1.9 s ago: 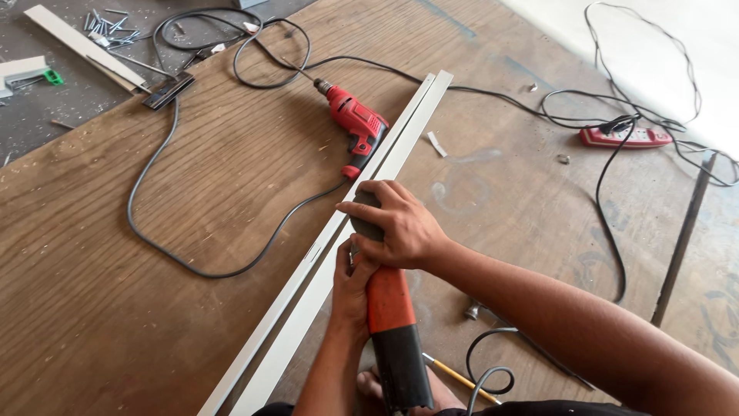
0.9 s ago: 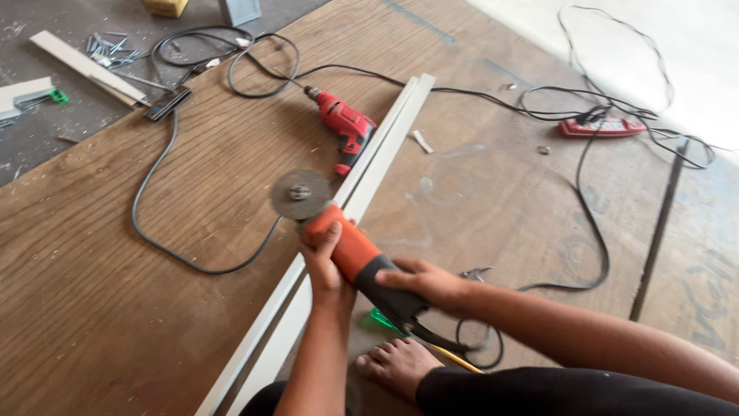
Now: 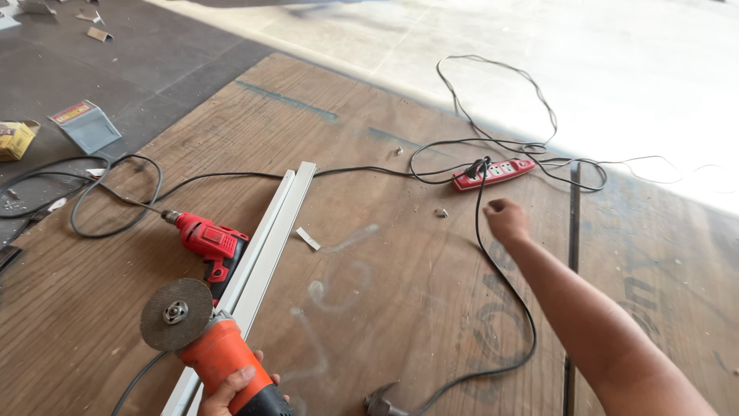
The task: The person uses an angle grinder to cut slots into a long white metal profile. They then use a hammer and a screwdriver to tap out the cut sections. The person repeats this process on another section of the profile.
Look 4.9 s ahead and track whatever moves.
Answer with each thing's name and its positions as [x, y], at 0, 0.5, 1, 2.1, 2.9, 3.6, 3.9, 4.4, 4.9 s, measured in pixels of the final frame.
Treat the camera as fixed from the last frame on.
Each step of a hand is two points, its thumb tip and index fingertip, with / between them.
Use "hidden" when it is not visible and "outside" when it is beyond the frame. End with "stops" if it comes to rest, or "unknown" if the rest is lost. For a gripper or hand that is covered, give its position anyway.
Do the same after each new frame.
orange and black angle grinder: [223, 361] [225, 319] [235, 313] [222, 320] [290, 361] [344, 313] [336, 300] [305, 315] [302, 314]
long white metal profile: [242, 318] [242, 318] [242, 318] [242, 318] [242, 318] [265, 320] [278, 308] stops
left hand: [249, 379]/[225, 342] [252, 335]/[229, 303] [263, 325]/[242, 292] [240, 314]/[236, 307] [261, 415]/[221, 394] outside outside outside outside
right hand: [484, 207]/[491, 202] [465, 161]/[467, 153] [470, 160]/[471, 158] [311, 321]/[285, 309] [281, 363]/[272, 362] [328, 324]/[330, 306] [321, 324]/[325, 294] [302, 345]/[304, 308] [301, 341]/[300, 305]

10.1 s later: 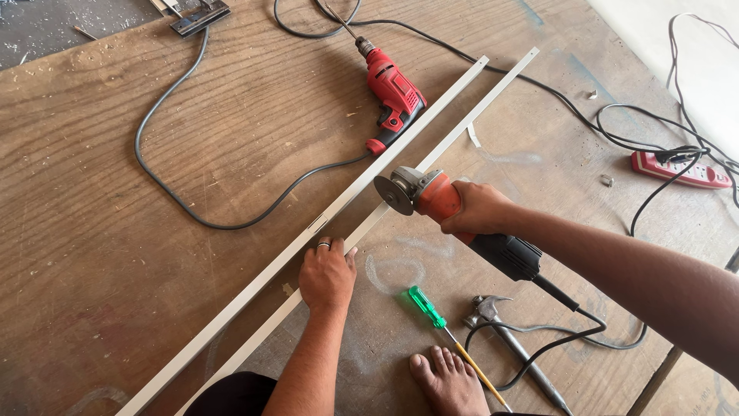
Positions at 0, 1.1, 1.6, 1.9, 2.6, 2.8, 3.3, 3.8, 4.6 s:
orange and black angle grinder: [454, 210] [454, 210] [456, 209] [456, 209] [452, 209] [454, 210] [476, 222] [446, 211] [410, 211]
long white metal profile: [390, 201] [391, 202] [392, 201] [393, 201] [392, 204] [392, 205] [392, 204] [381, 221] [381, 221]
long white metal profile: [319, 224] [319, 224] [319, 224] [319, 224] [319, 224] [319, 224] [319, 224] [328, 218] [336, 214]
left hand: [353, 252]/[335, 247] [354, 252]/[335, 244] [354, 252]/[335, 245] [354, 253]/[336, 246] [355, 253]/[337, 247] [355, 253]/[337, 247] [360, 252]/[335, 239] [303, 256]/[289, 244] [309, 254]/[295, 247]
right hand: [448, 231]/[451, 205] [450, 231]/[453, 205] [450, 233]/[453, 205] [450, 232]/[454, 206] [447, 231]/[451, 206] [447, 231]/[453, 207] [466, 242]/[470, 215] [433, 230]/[441, 206] [402, 233]/[411, 206]

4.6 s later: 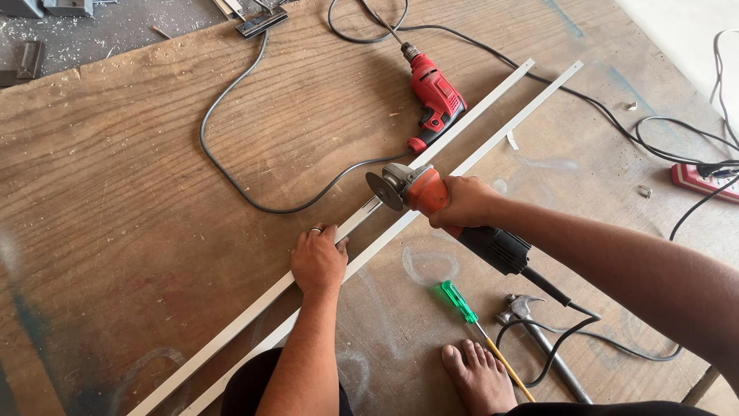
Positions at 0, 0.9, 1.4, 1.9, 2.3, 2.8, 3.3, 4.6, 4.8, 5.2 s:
orange and black angle grinder: [443, 205] [442, 204] [441, 202] [440, 202] [439, 202] [449, 210] [443, 213] [427, 217] stops
right hand: [436, 224]/[444, 200] [437, 225]/[443, 201] [435, 225]/[441, 201] [433, 224]/[442, 200] [434, 224]/[442, 200] [441, 230]/[450, 207] [433, 235]/[442, 210] [418, 239]/[428, 214] stops

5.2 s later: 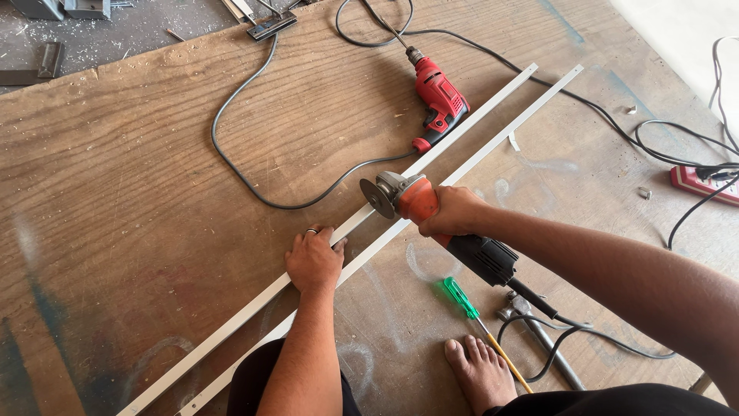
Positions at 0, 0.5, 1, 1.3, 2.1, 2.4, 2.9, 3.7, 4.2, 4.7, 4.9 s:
orange and black angle grinder: [433, 213] [442, 212] [464, 207] [476, 205] hidden outside outside outside outside outside outside
long white metal profile: [418, 211] [418, 211] [418, 211] [418, 211] [418, 211] [418, 211] [418, 211] [418, 211] [418, 211] [400, 209] [394, 211]
left hand: [343, 245]/[328, 237] [343, 244]/[328, 238] [345, 245]/[329, 238] [344, 244]/[329, 239] [445, 255]/[421, 236] [514, 321]/[487, 264] [522, 305]/[526, 264] [560, 286]/[525, 259] [383, 260]/[373, 232] [322, 274]/[316, 271] [324, 278]/[321, 280]
right hand: [426, 234]/[435, 211] [426, 233]/[437, 212] [421, 230]/[431, 209] [423, 232]/[432, 210] [498, 222]/[477, 224] [530, 209]/[503, 213] [552, 218]/[525, 220] [526, 221]/[531, 224] [546, 243]/[566, 230] [519, 320]/[540, 304] [513, 321]/[520, 314]

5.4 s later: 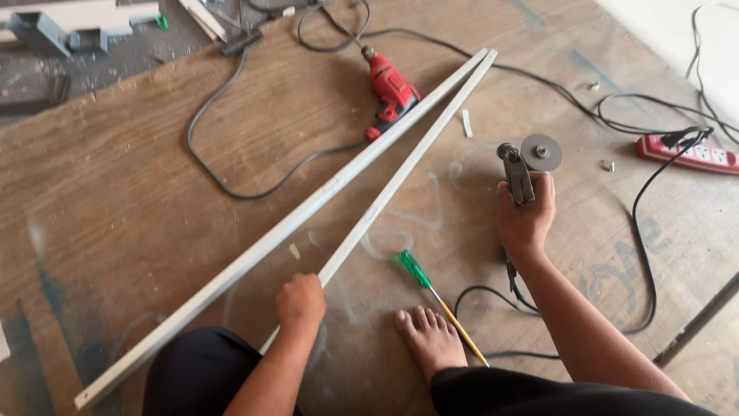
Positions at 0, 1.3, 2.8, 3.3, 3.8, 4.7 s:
long white metal profile: [369, 216] [380, 177] stops
metal claw hammer: [520, 202] [546, 211] [518, 90] [488, 98] [535, 18] outside
green-handled screwdriver: [434, 294] [363, 162] [395, 137] [388, 138] [379, 137] [356, 138]
left hand: [311, 285]/[310, 286] [360, 108]/[364, 128] [416, 136]/[410, 138] [410, 138]/[406, 132] [400, 135]/[398, 139] [381, 131]/[381, 138]
right hand: [504, 181]/[519, 178] [489, 163]/[487, 154] [472, 102]/[480, 97] [461, 110]/[474, 100] [483, 30]/[488, 8] outside

